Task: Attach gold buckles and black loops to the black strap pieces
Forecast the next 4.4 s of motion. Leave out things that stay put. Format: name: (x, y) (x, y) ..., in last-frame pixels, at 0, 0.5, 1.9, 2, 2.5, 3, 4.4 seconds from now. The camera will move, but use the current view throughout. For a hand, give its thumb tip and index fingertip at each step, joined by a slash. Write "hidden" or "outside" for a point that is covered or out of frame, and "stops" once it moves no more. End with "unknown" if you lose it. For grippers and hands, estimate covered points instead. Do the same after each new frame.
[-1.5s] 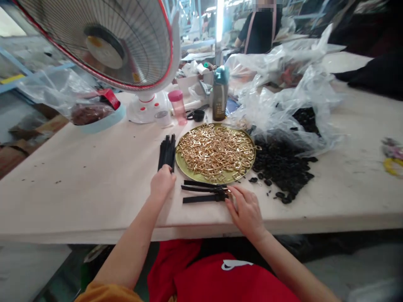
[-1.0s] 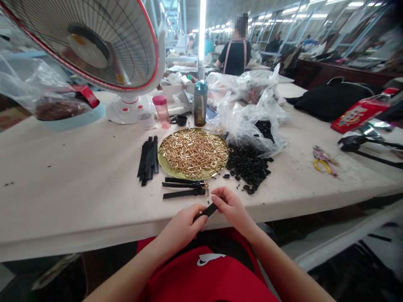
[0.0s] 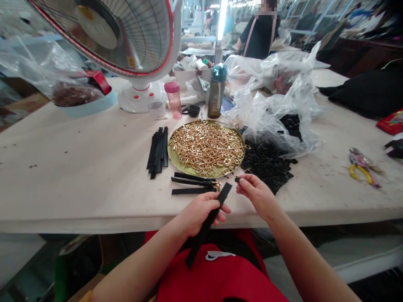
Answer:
black strap piece: (209, 221) (217, 202) (210, 182) (209, 180) (202, 205) (207, 234) (228, 206)
small black loop: (237, 180) (226, 194) hidden hidden hidden hidden hidden
gold buckle: hidden hidden (226, 171) (225, 172) (217, 185) hidden (221, 206)
left hand: (222, 205)/(227, 204) (219, 204)/(220, 212) (207, 186)/(210, 192) (206, 184)/(208, 190) (215, 189)/(211, 197) (227, 213)/(224, 220) (222, 212)/(224, 214)
right hand: (239, 180)/(237, 179) (230, 194)/(228, 190) (226, 172)/(225, 173) (226, 169)/(226, 171) (224, 187)/(223, 190) (228, 213)/(226, 217) (224, 207)/(224, 206)

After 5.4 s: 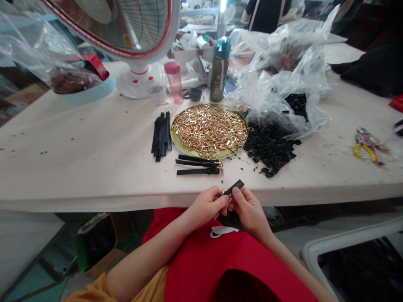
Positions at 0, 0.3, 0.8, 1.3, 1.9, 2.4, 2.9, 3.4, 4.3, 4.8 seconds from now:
black strap piece: (233, 190) (232, 191) (236, 181) (238, 179) (231, 183) (231, 174) (229, 177) (227, 177) (230, 186) (229, 190)
gold buckle: (227, 195) (228, 196) (227, 183) (230, 176) hidden hidden hidden hidden (225, 187) (233, 184)
small black loop: hidden hidden hidden hidden (263, 166) (246, 172) (239, 174) (236, 174) hidden hidden
left hand: (231, 198)/(227, 204) (229, 197)/(227, 203) (233, 188)/(224, 193) (234, 180)/(230, 183) (232, 184)/(232, 190) (233, 176)/(232, 182) (228, 180)/(230, 181) (227, 178)/(229, 181) (225, 191)/(225, 184) (227, 189)/(225, 190)
right hand: (232, 190)/(231, 197) (234, 187)/(233, 195) (231, 183)/(231, 185) (239, 182)/(235, 187) (265, 160)/(266, 161) (250, 168)/(245, 166) (243, 167)/(239, 174) (238, 173)/(236, 177) (234, 186)/(231, 192) (232, 186)/(228, 192)

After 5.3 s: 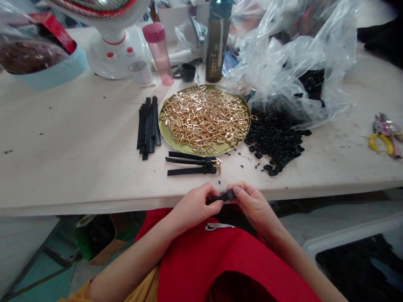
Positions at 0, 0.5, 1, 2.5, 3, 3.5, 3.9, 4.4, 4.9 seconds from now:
black strap piece: (220, 198) (226, 207) (231, 220) (228, 218) (223, 207) (216, 195) (198, 179) (187, 183) (187, 183)
gold buckle: (241, 186) (244, 203) (247, 224) (245, 223) (238, 211) (231, 194) (213, 175) (215, 180) (220, 189)
black strap piece: hidden hidden hidden hidden hidden hidden hidden (144, 126) (227, 200)
left hand: (222, 204)/(219, 202) (225, 216)/(224, 211) (229, 230)/(230, 224) (225, 223)/(221, 236) (219, 213)/(215, 229) (212, 195)/(209, 207) (195, 177)/(191, 178) (149, 138)/(146, 137) (200, 222)/(210, 214)
right hand: (233, 189)/(235, 194) (229, 202)/(231, 202) (232, 222)/(234, 227) (229, 219)/(222, 211) (223, 209)/(214, 200) (217, 190)/(210, 184) (212, 180)/(212, 174) (216, 179)/(217, 172) (243, 188)/(241, 189)

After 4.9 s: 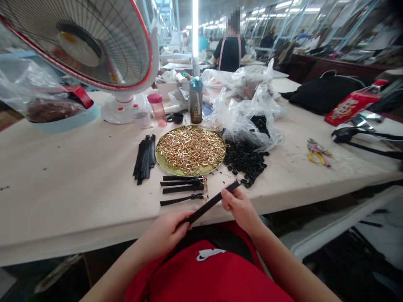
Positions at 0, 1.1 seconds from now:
black strap piece: (211, 204) (198, 212)
left hand: (191, 223)/(199, 218) (209, 200)/(212, 203)
right hand: (221, 192)/(221, 196) (219, 182)/(218, 181)

